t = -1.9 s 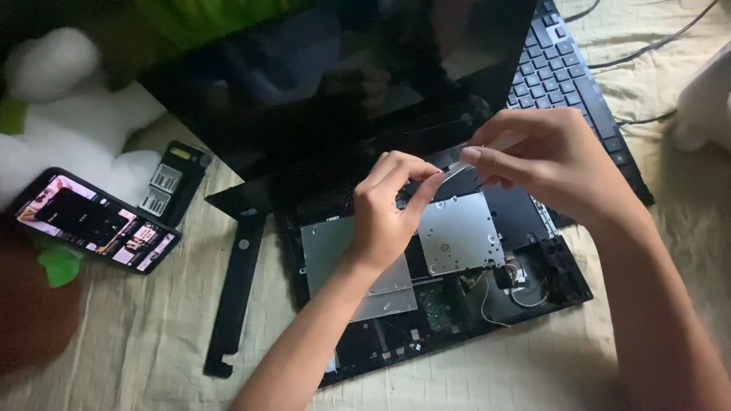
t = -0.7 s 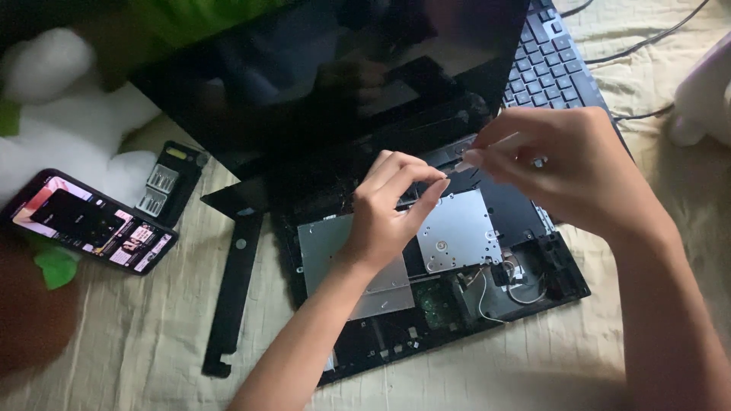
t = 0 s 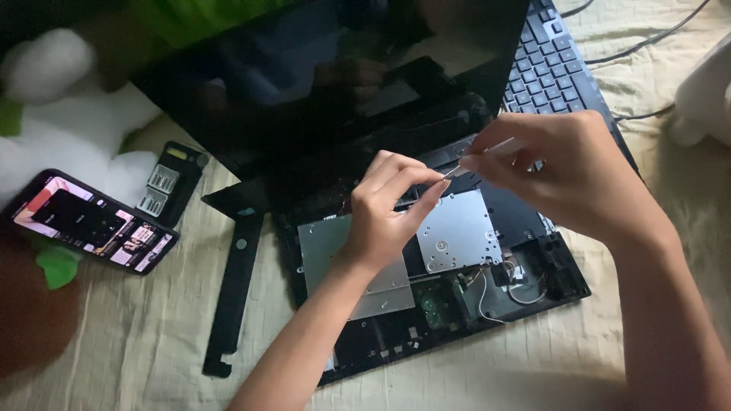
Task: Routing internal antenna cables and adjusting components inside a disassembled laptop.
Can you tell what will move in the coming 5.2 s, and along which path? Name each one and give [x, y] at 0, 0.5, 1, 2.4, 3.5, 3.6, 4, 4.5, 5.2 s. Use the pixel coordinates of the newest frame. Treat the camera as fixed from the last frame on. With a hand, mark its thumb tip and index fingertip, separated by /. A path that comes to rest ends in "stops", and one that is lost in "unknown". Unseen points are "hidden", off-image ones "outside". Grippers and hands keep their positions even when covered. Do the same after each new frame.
white precision screwdriver: [484, 154] [485, 155] [484, 157] [494, 256] hidden hidden hidden hidden hidden
left hand: [446, 189]/[440, 179] [446, 191]/[440, 179] [445, 188]/[438, 179] [477, 253]/[456, 247] [477, 251]/[465, 239] [477, 253]/[463, 241] [475, 251]/[475, 240] [496, 277]/[500, 247] [501, 264]/[505, 264]
right hand: [466, 166]/[469, 166] [467, 165]/[470, 165] [463, 173]/[462, 167] [507, 261]/[543, 283] [520, 255]/[553, 281] [517, 257]/[551, 278] [475, 249]/[547, 279] [453, 275]/[509, 188] [541, 293]/[530, 291]

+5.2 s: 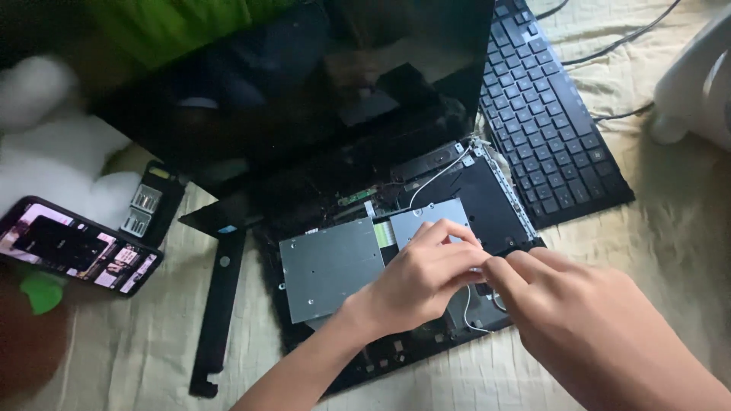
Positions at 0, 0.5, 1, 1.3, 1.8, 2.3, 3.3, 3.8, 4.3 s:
left hand: [481, 272]/[484, 272] [492, 289]/[485, 279] [483, 270]/[483, 265] [493, 294]/[484, 268] [492, 285]/[486, 274] [489, 285]/[489, 272] [481, 273]/[493, 260] [472, 266]/[495, 264] [469, 269]/[497, 259]
right hand: [524, 299]/[512, 297] [487, 275]/[546, 328] [519, 303]/[505, 284] [526, 292]/[518, 295] [530, 309]/[482, 262] [517, 300]/[522, 305] [484, 284]/[527, 281] [492, 277]/[532, 290] [514, 269]/[542, 296]

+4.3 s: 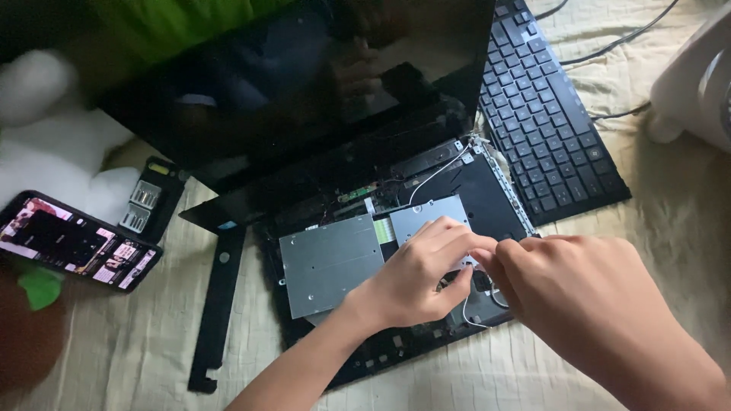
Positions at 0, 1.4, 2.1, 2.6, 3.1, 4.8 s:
left hand: [468, 266]/[496, 255] [488, 271]/[491, 261] [492, 292]/[492, 252] [484, 271]/[489, 265] [491, 284]/[492, 264] [466, 252]/[473, 230]
right hand: [512, 267]/[539, 293] [499, 275]/[540, 281] [486, 275]/[539, 299] [539, 281]/[524, 290] [522, 266]/[536, 291] unknown

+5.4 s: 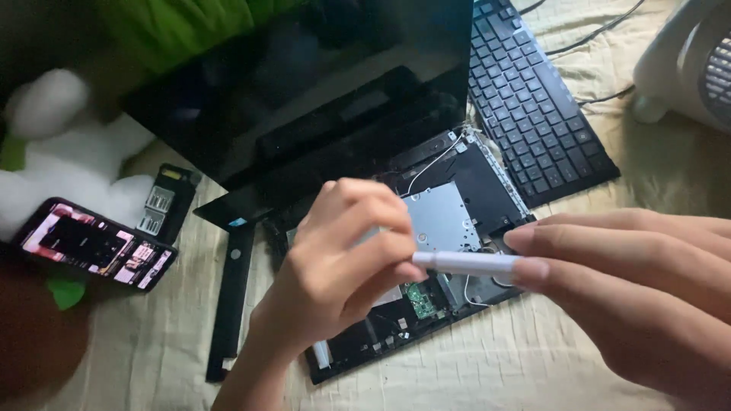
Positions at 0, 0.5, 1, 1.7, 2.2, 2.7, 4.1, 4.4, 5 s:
white precision screwdriver: hidden [546, 289] [447, 158] [404, 207] [351, 180] [338, 176] [340, 180] [355, 179] [348, 97]
small metal screwdriver bit: hidden hidden [294, 246] [279, 197] [271, 170] [271, 188] [251, 205] [252, 212] [271, 107]
left hand: [421, 270]/[408, 258] [327, 322]/[337, 307] [294, 254]/[304, 231] [179, 316]/[205, 303] [292, 192]/[296, 189] [291, 205]/[281, 160] [241, 219]/[239, 214] [228, 239]/[224, 192] [197, 234]/[215, 200]

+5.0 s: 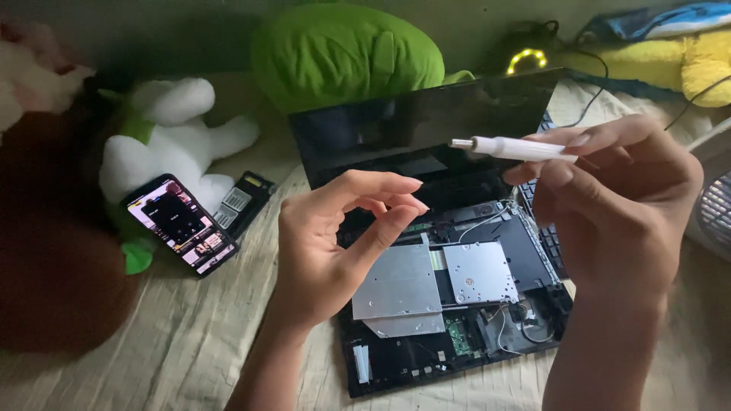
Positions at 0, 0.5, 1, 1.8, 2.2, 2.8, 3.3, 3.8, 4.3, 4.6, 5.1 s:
white precision screwdriver: [523, 150] [471, 179] [457, 205] [503, 209] [497, 216] [509, 206] [518, 201] [495, 202] [485, 199] [473, 194] [463, 197]
small metal screwdriver bit: [460, 144] [406, 184] [397, 208] [445, 231] [445, 231] [445, 231] [421, 209] [402, 192] [420, 201] [420, 191] [403, 189]
left hand: [411, 210]/[418, 192] [392, 205]/[392, 197] [395, 211]/[390, 208] [442, 237]/[452, 222] [442, 247]/[447, 234] [436, 241]/[430, 229] [413, 205]/[443, 189] [396, 186]/[425, 190] [421, 196]/[413, 207] [411, 198]/[402, 200] [396, 195]/[385, 198]
right hand: [546, 171]/[572, 159] [503, 194]/[521, 181] [487, 213]/[476, 193] [545, 184]/[541, 174] [536, 191]/[532, 183] [557, 184]/[554, 173] [570, 175]/[565, 167] [530, 185]/[532, 171] [523, 182]/[521, 178] [501, 197]/[509, 180] [481, 209]/[502, 197]

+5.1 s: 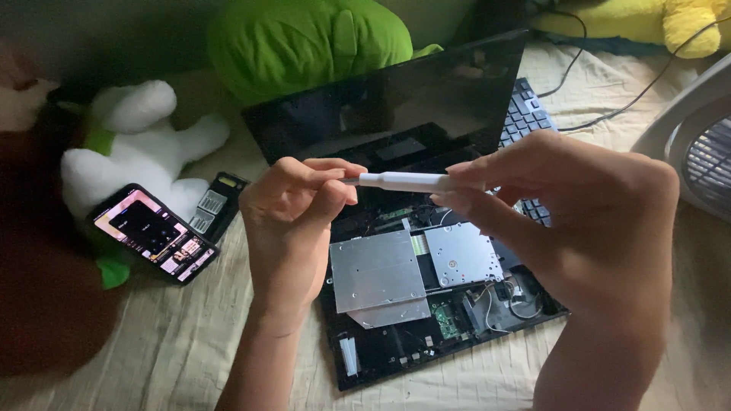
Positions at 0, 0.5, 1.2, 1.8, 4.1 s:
white precision screwdriver: [413, 182] [412, 185] [478, 166] [500, 170] hidden
small metal screwdriver bit: [351, 179] [354, 185] [419, 176] [445, 181] hidden
silver metal drive and plate assembly: [409, 269] [409, 269] [409, 269] [414, 268] [418, 370]
left hand: [348, 185]/[336, 190] [350, 189]/[347, 188] [445, 297]/[455, 214] [414, 325]/[417, 221] outside/[463, 274]
right hand: [433, 193]/[453, 177] [436, 197]/[455, 173] [525, 141]/[538, 136] [566, 136]/[580, 128] unknown

